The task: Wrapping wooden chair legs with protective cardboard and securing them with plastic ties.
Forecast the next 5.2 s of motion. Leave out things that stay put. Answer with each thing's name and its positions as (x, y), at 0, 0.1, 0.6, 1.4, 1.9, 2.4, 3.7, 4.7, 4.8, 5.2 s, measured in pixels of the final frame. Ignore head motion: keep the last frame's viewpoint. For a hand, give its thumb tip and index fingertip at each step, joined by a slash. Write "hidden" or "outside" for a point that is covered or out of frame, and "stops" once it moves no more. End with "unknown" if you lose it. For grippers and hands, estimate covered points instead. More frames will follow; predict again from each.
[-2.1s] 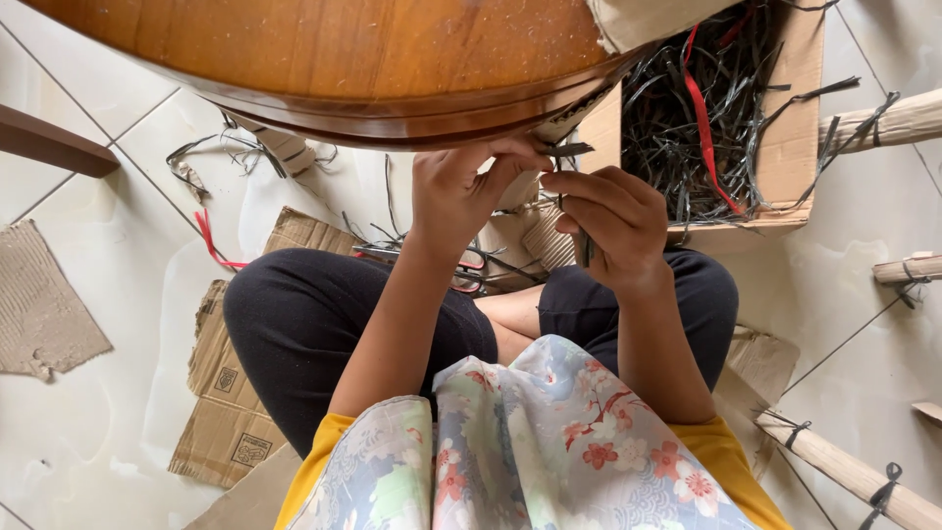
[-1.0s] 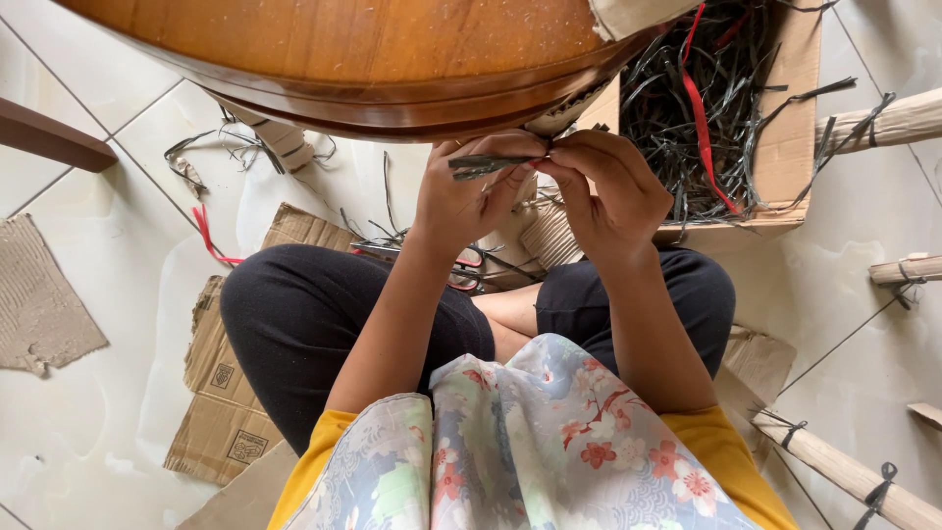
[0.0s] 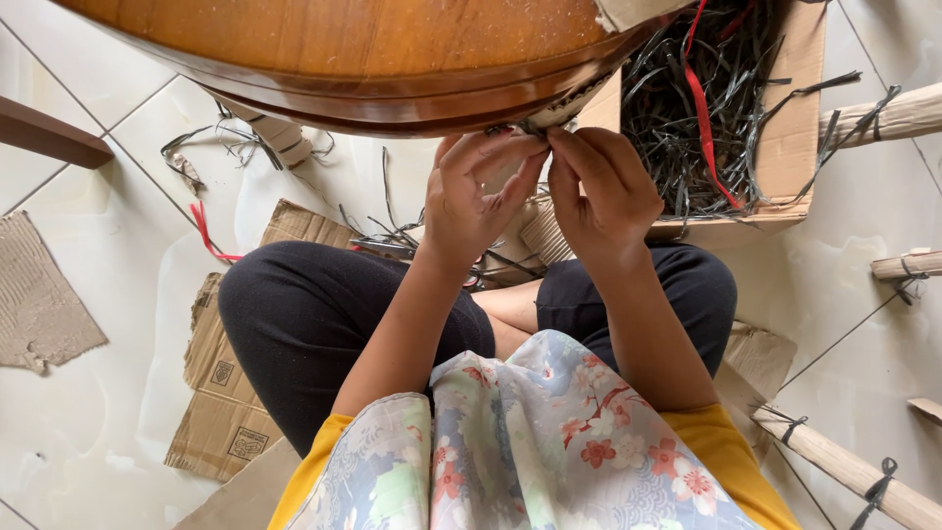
wide black plastic tie: (533, 130) (533, 128) (542, 126) (553, 131) (558, 133) (560, 112) stops
thin black plastic tie: hidden hidden hidden hidden hidden hidden (552, 188) (540, 127) (535, 131) (480, 141)
left hand: (536, 162)/(505, 134) (534, 161)/(502, 134) (532, 154)/(477, 158) (543, 152)/(491, 120) (526, 142)/(482, 139) (463, 177)/(452, 146) (443, 205)/(447, 182) (471, 129)/(475, 116) (469, 128)/(478, 116) (457, 154)/(454, 158)
right hand: (563, 139)/(549, 130) (564, 143)/(546, 132) (563, 137)/(548, 130) (558, 151)/(556, 147) (582, 134)/(570, 137) (571, 163)/(585, 136) (597, 199)/(600, 196) (556, 117)/(550, 108) (551, 124)/(546, 115) (527, 153)/(529, 142)

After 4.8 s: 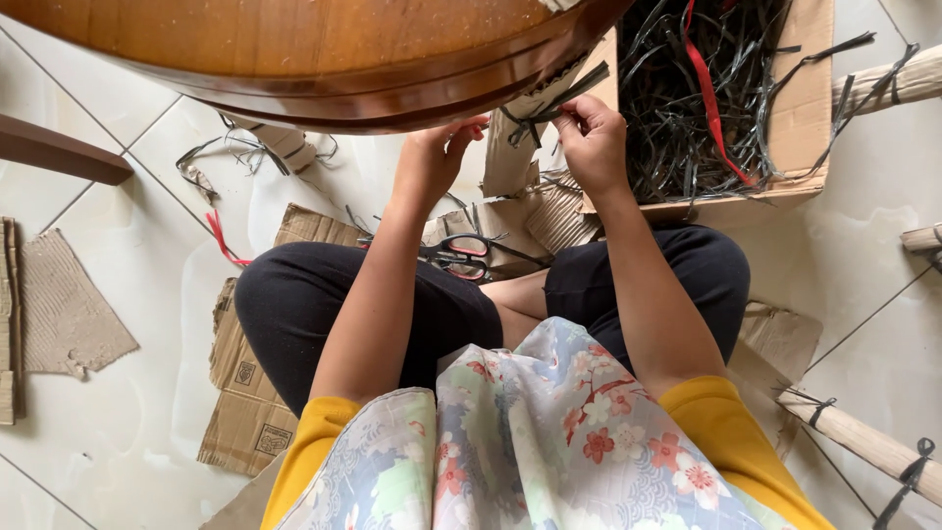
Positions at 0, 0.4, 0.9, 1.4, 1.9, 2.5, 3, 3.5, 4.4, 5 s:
thin black plastic tie: (542, 128) (485, 145) (475, 153) (478, 162) (526, 189) (525, 187) (525, 187) (528, 184) stops
left hand: (473, 133)/(482, 121) (464, 160)/(462, 164) (450, 175)/(450, 177) (454, 194)/(457, 200) (532, 222)/(528, 225) (542, 215)/(543, 222) (518, 192)/(520, 174) (537, 184)/(528, 170) (532, 187)/(532, 186) (530, 185)/(530, 189)
right hand: (558, 119)/(552, 111) (535, 152)/(536, 141) (485, 164)/(527, 151) (484, 146)/(531, 135) (540, 169)/(545, 160) (530, 208)/(532, 212) (531, 215)/(536, 211) (543, 208)/(543, 205) (532, 169)/(532, 164) (536, 173)/(541, 189)

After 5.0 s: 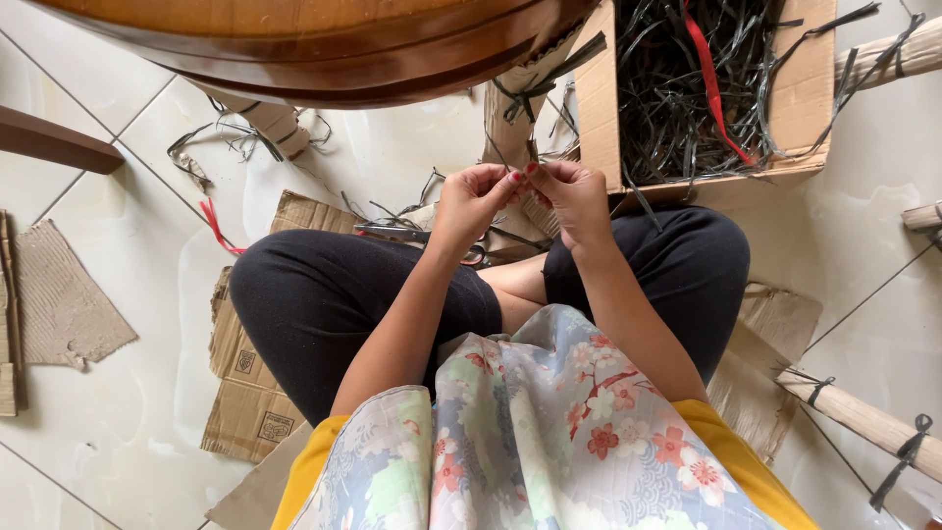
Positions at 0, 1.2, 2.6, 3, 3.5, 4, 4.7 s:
left hand: (519, 174)/(520, 179) (439, 132)/(461, 160) (506, 163)/(502, 157) (504, 157)/(502, 153) (511, 161)/(499, 153) (505, 161)/(497, 153) (502, 161)/(500, 163)
right hand: (525, 162)/(530, 178) (518, 158)/(529, 168) (517, 144)/(531, 156) (520, 158)/(534, 157) (497, 197)/(500, 191) (518, 161)/(518, 154) (501, 176)/(507, 167)

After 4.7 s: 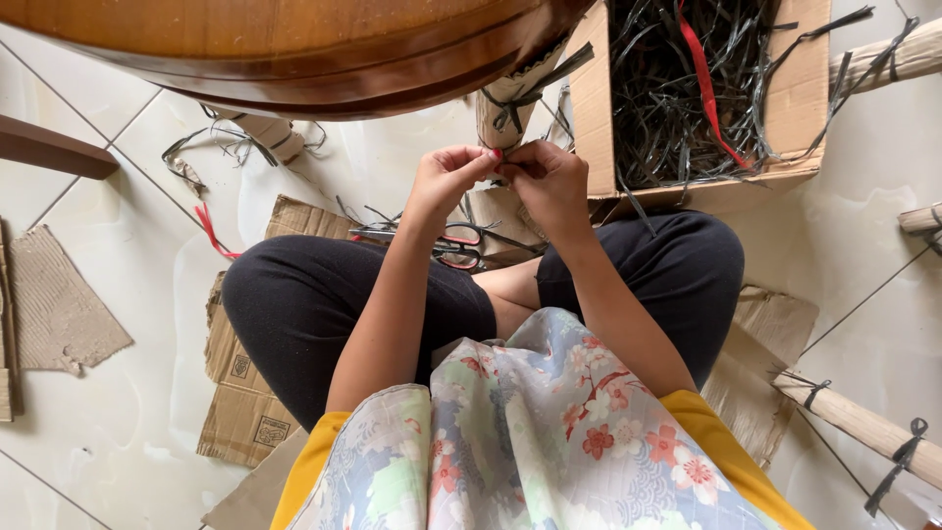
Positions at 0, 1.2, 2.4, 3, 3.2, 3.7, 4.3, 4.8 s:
thin black plastic tie: (636, 205) (636, 205) (636, 205) (671, 181) (656, 182) (660, 167) (576, 159) (646, 64)
left hand: (499, 155)/(497, 157) (491, 170)/(489, 163) (479, 148)/(483, 141) (583, 206)/(570, 213) (591, 210)/(579, 214) (565, 196)/(582, 184) (484, 160)/(493, 157) (452, 133)/(444, 119)
right hand: (497, 170)/(504, 161) (501, 160)/(519, 144) (531, 161)/(539, 154) (633, 191)/(648, 179) (634, 184)/(637, 183) (559, 210)/(565, 205) (630, 161)/(628, 162) (652, 91)/(651, 83)

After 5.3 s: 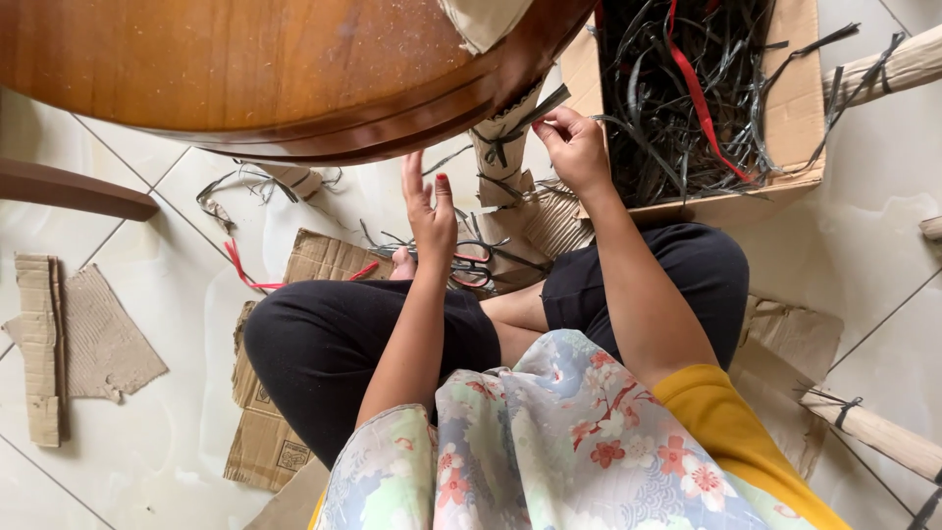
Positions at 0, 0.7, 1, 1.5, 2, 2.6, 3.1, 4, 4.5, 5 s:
thin black plastic tie: (468, 147) (490, 203) (493, 205) (502, 198) (498, 196) (468, 195) (466, 194) (467, 191) (481, 208) (494, 212)
left hand: (441, 177)/(420, 148) (459, 202)/(464, 207) (476, 212)/(476, 210) (496, 215)/(496, 208) (490, 216)/(488, 214) (468, 214)/(473, 215) (468, 233)/(463, 224) (453, 233)/(455, 228) (490, 246)/(498, 239) (495, 210)/(492, 209)
right hand: (537, 125)/(532, 121) (525, 166)/(519, 162) (521, 177)/(521, 176) (524, 180)/(518, 175) (516, 191)/(514, 185) (484, 199)/(496, 206) (467, 183)/(497, 199) (474, 176)/(499, 187) (484, 203)/(492, 210) (499, 223)/(508, 232)

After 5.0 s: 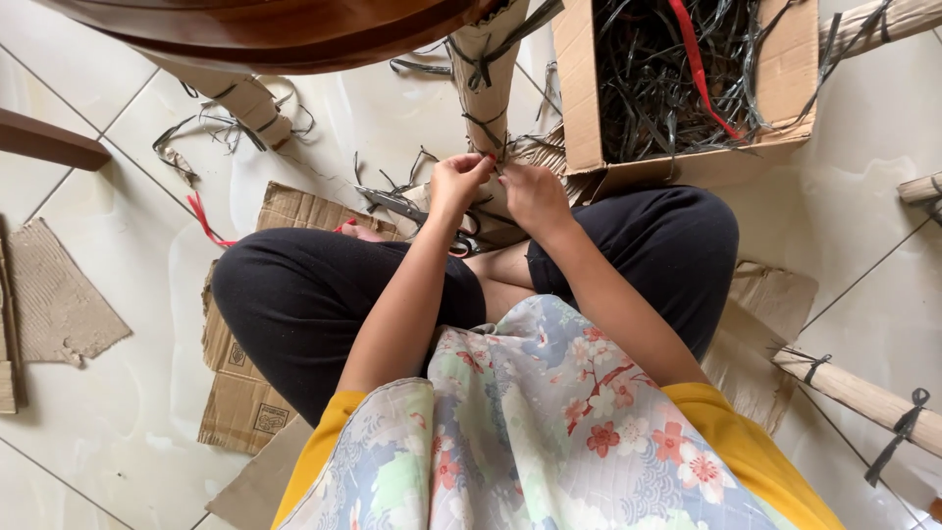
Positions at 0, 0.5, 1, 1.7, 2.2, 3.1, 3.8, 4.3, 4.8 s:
left hand: (492, 161)/(487, 160) (497, 158)/(492, 160) (502, 167)/(495, 159) (492, 156)/(488, 161) (499, 170)/(495, 173) (494, 175)/(491, 171) (498, 173)/(496, 171) (500, 170)/(496, 176) (450, 153)/(457, 163)
right hand: (498, 175)/(507, 185) (495, 202)/(504, 211) (502, 168)/(510, 155) (507, 167)/(505, 158) (506, 162)/(502, 153) (501, 168)/(507, 155) (505, 161)/(511, 150) (509, 160)/(507, 135) (512, 163)/(509, 158)

